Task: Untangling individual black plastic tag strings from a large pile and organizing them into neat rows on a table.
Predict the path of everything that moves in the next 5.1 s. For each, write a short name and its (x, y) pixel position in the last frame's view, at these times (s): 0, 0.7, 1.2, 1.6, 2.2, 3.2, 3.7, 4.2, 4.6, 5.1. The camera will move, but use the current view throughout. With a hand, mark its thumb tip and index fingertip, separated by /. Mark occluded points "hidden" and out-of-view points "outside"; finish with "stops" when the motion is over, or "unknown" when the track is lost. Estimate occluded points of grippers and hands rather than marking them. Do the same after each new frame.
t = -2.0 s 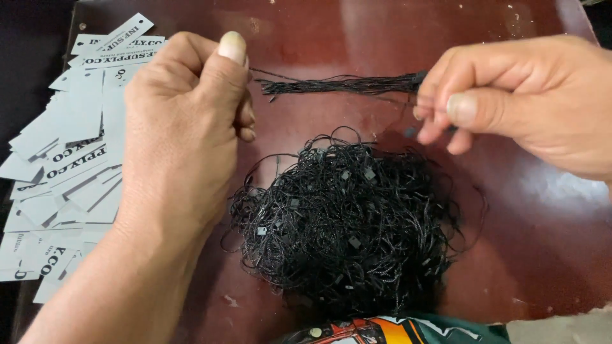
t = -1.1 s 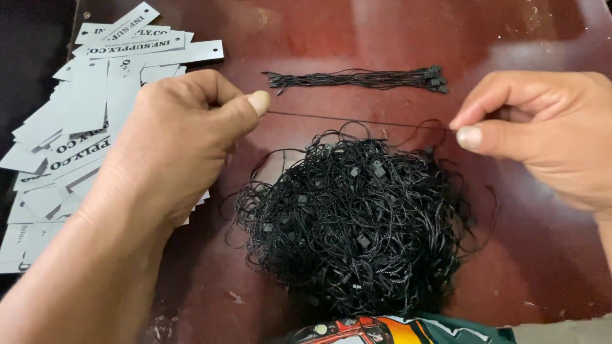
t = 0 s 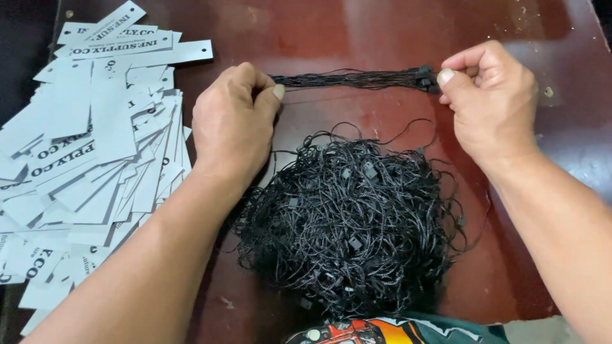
black tag string: (361, 84) (358, 84) (330, 89) (343, 82) (358, 74) (347, 80) (349, 80) (348, 80) hidden hidden
right hand: (445, 73)/(447, 71) (445, 74)/(444, 75) (467, 61)/(465, 55) (472, 44)/(443, 51) (442, 66)/(434, 59) (435, 78)/(435, 76) (437, 75)/(436, 75) (437, 75)/(433, 74) (442, 82)/(439, 65) (392, 161)/(388, 162)

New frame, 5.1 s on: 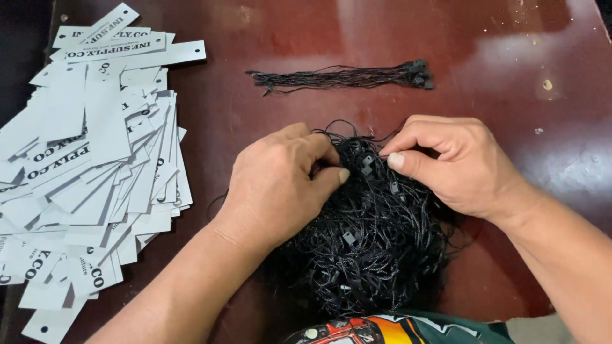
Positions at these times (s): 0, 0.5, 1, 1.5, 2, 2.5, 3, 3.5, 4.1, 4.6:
left hand: (343, 172)/(332, 163) (278, 164)/(282, 167) (259, 180)/(278, 172) (321, 166)/(323, 164) (357, 174)/(351, 163) (353, 169)/(342, 159) (272, 172)/(261, 174) (248, 214)/(271, 201) (303, 191)/(310, 171) (274, 188)/(287, 179)
right hand: (387, 158)/(384, 159) (389, 156)/(385, 157) (390, 156)/(386, 157) (386, 141)/(381, 117) (365, 175)/(372, 166) (380, 156)/(382, 153) (406, 148)/(409, 152) (391, 159)/(394, 167) (398, 133)/(397, 122) (360, 154)/(352, 148)

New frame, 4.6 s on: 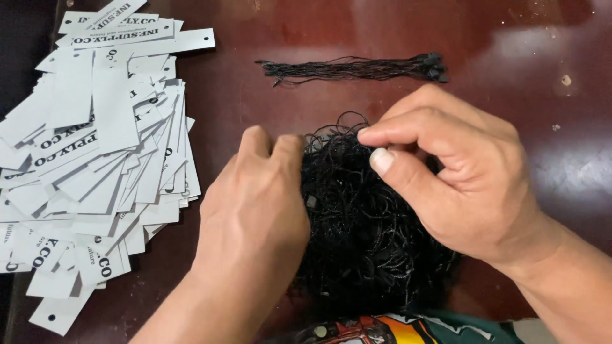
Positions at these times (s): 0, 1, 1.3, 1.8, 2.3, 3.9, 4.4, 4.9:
black tag string: hidden hidden hidden (361, 160) (375, 144) (430, 101) (479, 62) (413, 133)
left hand: (282, 180)/(295, 172) (340, 155)/(317, 156) (329, 148)/(308, 154) (310, 156)/(314, 125) (336, 179)/(340, 165) (437, 120)/(438, 85) (317, 138)/(311, 179) (417, 170)/(421, 161)
right hand: (374, 146)/(365, 140) (343, 185)/(346, 157) (338, 171)/(343, 175) (384, 142)/(380, 142) (402, 126)/(392, 126) unknown

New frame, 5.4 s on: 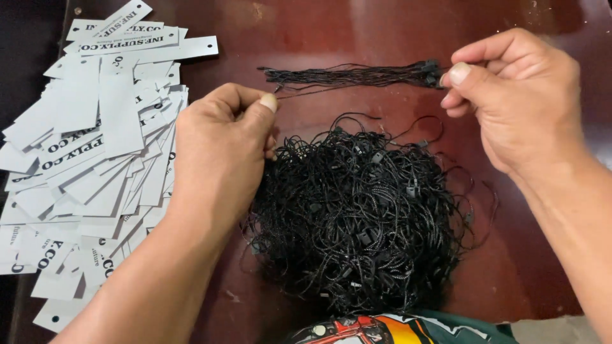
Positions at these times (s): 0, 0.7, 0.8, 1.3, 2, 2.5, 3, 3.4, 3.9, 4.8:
black tag string: (359, 85) (359, 73) (358, 73) (353, 74) hidden hidden hidden hidden hidden hidden
left hand: (272, 100)/(280, 116) (274, 75)/(280, 80) (273, 75)/(280, 77) (271, 77)/(275, 78) (251, 74)/(249, 58) (267, 164)/(274, 143) (239, 200)/(262, 186) (256, 197)/(271, 189) (334, 187)/(344, 193) (379, 178)/(342, 149)
right hand: (450, 69)/(459, 56) (440, 65)/(443, 63) (442, 64)/(444, 61) (437, 66)/(434, 66) (468, 53)/(459, 52) (467, 57)/(457, 57) (465, 57)/(456, 58) (466, 56)/(457, 57) (466, 56)/(458, 58) (359, 183)/(350, 190)

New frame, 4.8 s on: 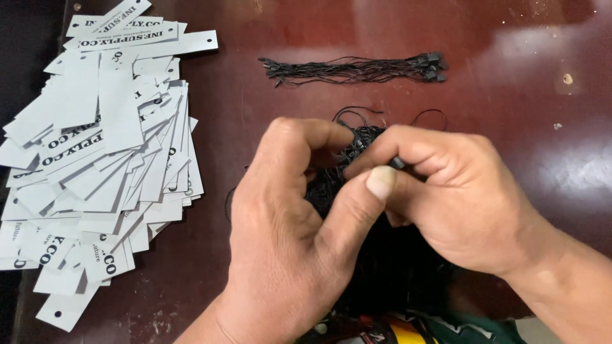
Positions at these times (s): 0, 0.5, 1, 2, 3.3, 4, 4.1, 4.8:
black tag string: (394, 164) (463, 91) (418, 70) (369, 47) hidden hidden hidden hidden
left hand: (378, 172)/(342, 142) (341, 179)/(340, 183) (376, 189)/(300, 71) (286, 41)/(287, 69) (318, 77)/(303, 40) (290, 69)/(277, 70) stops
right hand: (359, 178)/(350, 185) (581, 38)/(606, 52) outside/(587, 33) (452, 47)/(454, 43) (424, 74)/(421, 42) (426, 68)/(415, 52) (427, 66)/(415, 52) (431, 66)/(417, 50)

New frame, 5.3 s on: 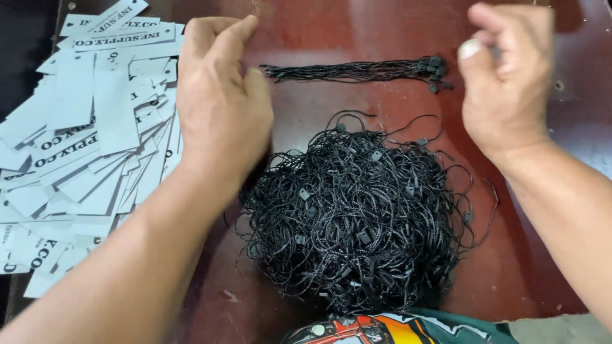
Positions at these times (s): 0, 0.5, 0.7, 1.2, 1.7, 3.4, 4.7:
black tag string: hidden hidden hidden hidden (369, 169) (451, 108) (355, 69)
left hand: (242, 74)/(248, 21) (330, 165)/(299, 170) (386, 193)/(373, 144) (389, 186)/(378, 163) (377, 178)/(366, 182) (453, 153)/(449, 140) (267, 74)/(270, 80)
right hand: (471, 42)/(474, 14) (371, 182)/(368, 176) (395, 168)/(380, 159) (397, 162)/(383, 150) (387, 162)/(387, 163) (519, 39)/(505, 37) (447, 64)/(450, 62)

